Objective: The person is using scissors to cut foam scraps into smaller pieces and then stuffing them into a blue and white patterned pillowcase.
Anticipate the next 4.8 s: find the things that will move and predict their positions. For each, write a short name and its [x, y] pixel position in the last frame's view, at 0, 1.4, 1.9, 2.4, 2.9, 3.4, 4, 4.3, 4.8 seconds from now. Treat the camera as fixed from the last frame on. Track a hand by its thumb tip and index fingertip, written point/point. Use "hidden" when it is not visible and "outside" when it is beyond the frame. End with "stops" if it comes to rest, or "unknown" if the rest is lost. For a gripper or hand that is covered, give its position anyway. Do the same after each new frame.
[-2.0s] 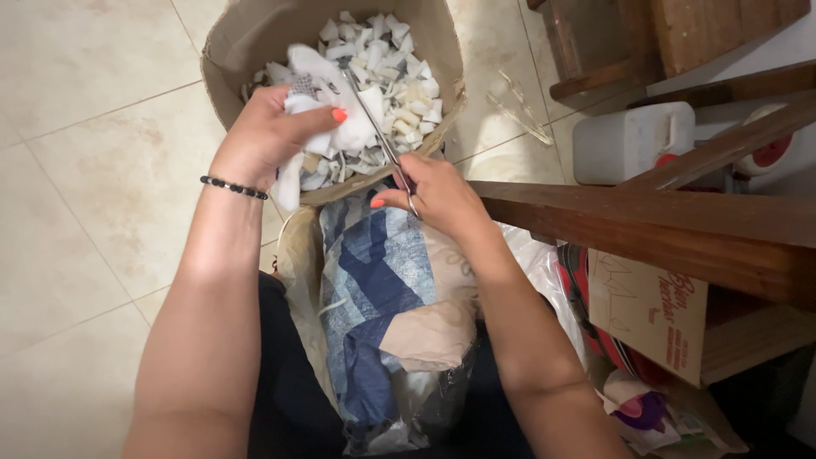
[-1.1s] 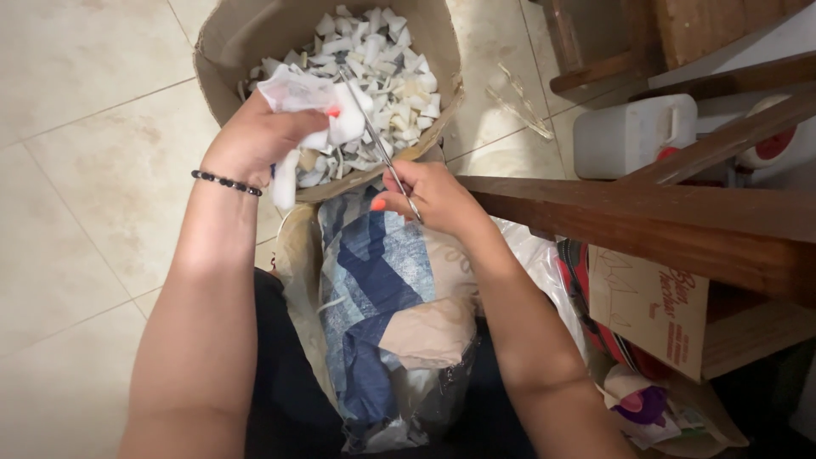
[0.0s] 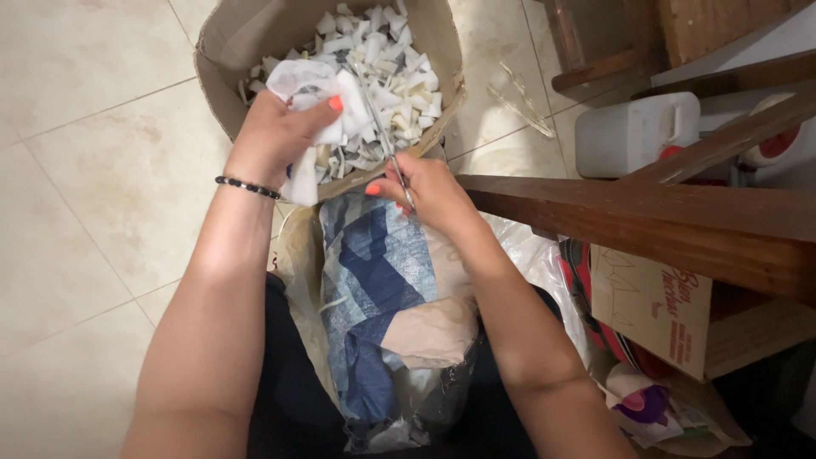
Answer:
metal scissors: [386, 147] [393, 177] [379, 156] [387, 167] [392, 157] [389, 143] [386, 153] [384, 142] [422, 112]
bunch of white foam scraps: [319, 108] [334, 128] [326, 123] [343, 146] [327, 99] [346, 120] [345, 139] [325, 127] [360, 123]
left hand: [340, 104]/[341, 97] [362, 145]/[358, 132] [351, 128]/[335, 121] [357, 142]/[347, 137] [335, 85]/[330, 74] [364, 114]/[349, 109] [370, 136]/[361, 128] [342, 110]/[337, 123] [359, 77]/[364, 93]
right hand: [372, 183]/[398, 188] [386, 224]/[397, 200] [369, 207]/[399, 200] [371, 211]/[397, 196] [386, 207]/[392, 200] [371, 185]/[400, 187] [376, 195]/[388, 197] [380, 177]/[388, 192] [393, 149]/[387, 140]

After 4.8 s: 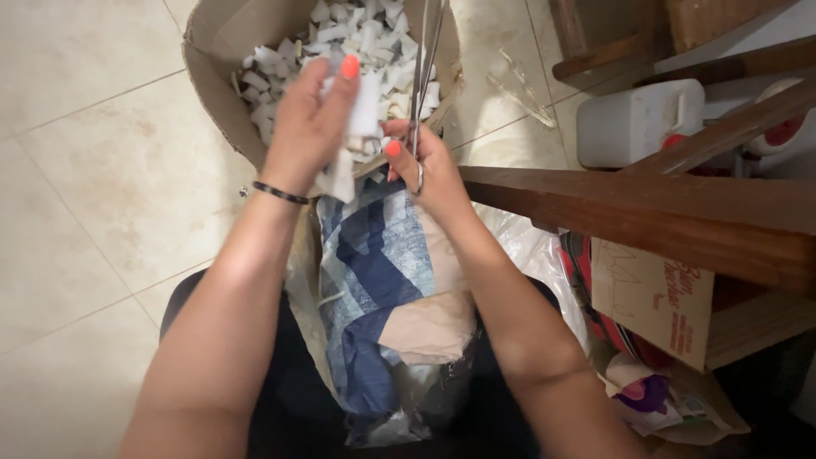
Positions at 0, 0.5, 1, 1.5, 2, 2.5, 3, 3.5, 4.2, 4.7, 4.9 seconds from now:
metal scissors: [420, 102] [444, 92] [470, 89] [484, 86] [387, 146] [385, 135] [386, 152] [384, 136] [415, 105] [443, 88] [397, 143]
bunch of white foam scraps: [356, 115] [379, 136] [389, 125] [396, 122] [352, 95] [342, 98] [329, 89] [353, 106] [353, 123] [379, 103] [353, 82]
left hand: [353, 66]/[359, 82] [374, 84]/[357, 126] [409, 143]/[388, 115] [400, 114]/[405, 124] [352, 81]/[355, 79] [343, 83]/[342, 92] [327, 63]/[319, 83] [351, 80]/[339, 107] [351, 64]/[345, 97] [378, 110]/[367, 103] [351, 90]/[351, 94]
right hand: [390, 141]/[383, 132] [386, 137]/[400, 125] [410, 122]/[419, 114] [422, 114]/[426, 113] [378, 192]/[377, 186] [379, 176]/[405, 184] [383, 194]/[389, 199] [378, 185]/[396, 190] [395, 146]/[376, 148] [404, 121]/[401, 129] [377, 176]/[386, 178]

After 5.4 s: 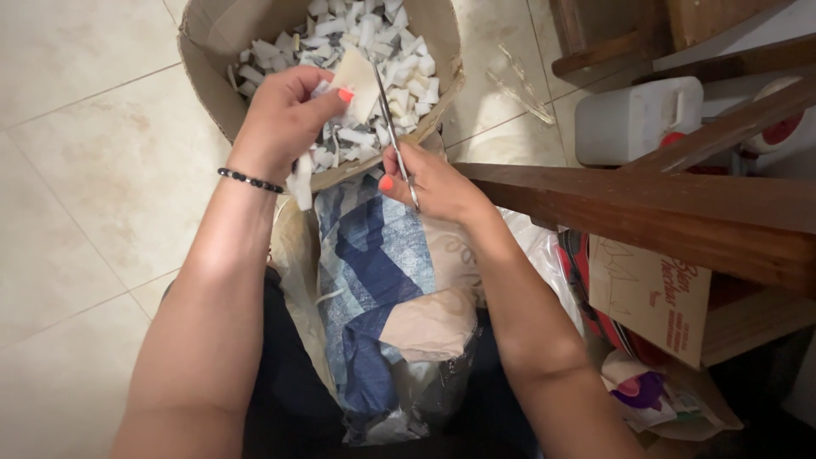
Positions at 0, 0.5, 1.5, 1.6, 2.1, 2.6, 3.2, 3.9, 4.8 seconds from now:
metal scissors: [393, 138] [384, 128] [392, 130] [385, 143] [384, 129] [383, 146] [386, 128] [379, 128] [396, 113]
bunch of white foam scraps: [353, 87] [338, 73] [323, 74] [335, 80] [341, 78] [342, 94] [337, 78] [316, 172] [343, 152]
left hand: [347, 94]/[345, 104] [330, 79]/[323, 96] [330, 79]/[326, 80] [343, 89]/[328, 75] [357, 90]/[340, 99] [344, 93]/[324, 77] [338, 80]/[323, 67] [356, 87]/[338, 80] [298, 28]/[326, 55]
right hand: [379, 181]/[394, 176] [369, 169]/[388, 177] [382, 175]/[398, 177] [375, 195]/[399, 182] [373, 173]/[401, 177] [374, 192]/[390, 187] [374, 173]/[397, 179] [370, 173]/[388, 181] [360, 162]/[363, 157]

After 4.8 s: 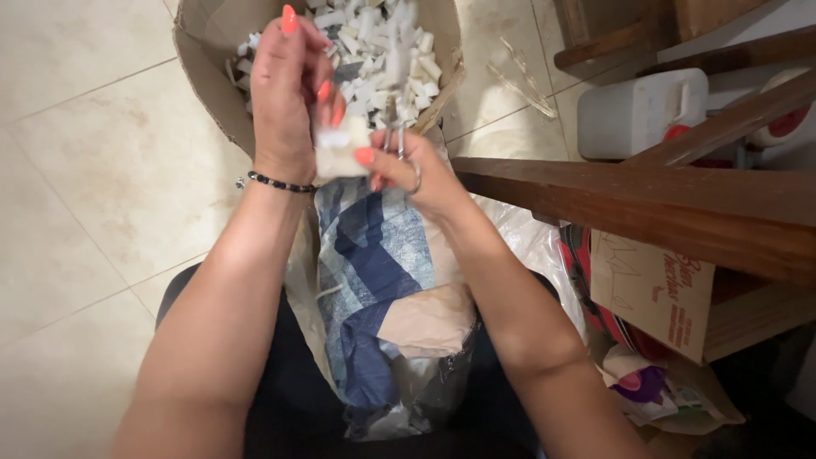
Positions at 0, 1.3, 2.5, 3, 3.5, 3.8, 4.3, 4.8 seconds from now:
metal scissors: [395, 108] [385, 118] [377, 126] [372, 142] [379, 120] [375, 131] [370, 125] [517, 257]
bunch of white foam scraps: [342, 148] [323, 61] [334, 76] [336, 60] [330, 59] [350, 81] [332, 81] hidden
left hand: [294, 22]/[323, 49] [320, 64]/[320, 40] [339, 72]/[322, 54] [320, 53]/[304, 47] [315, 56]/[293, 51] [347, 80]/[320, 68] [328, 79]/[302, 68] [356, 146]/[353, 150]
right hand: [358, 158]/[362, 153] [365, 159]/[387, 168] [371, 168]/[393, 177] [366, 188]/[373, 187] [368, 167]/[383, 178] [366, 178]/[377, 179] [358, 168]/[371, 178] [464, 263]/[494, 251]

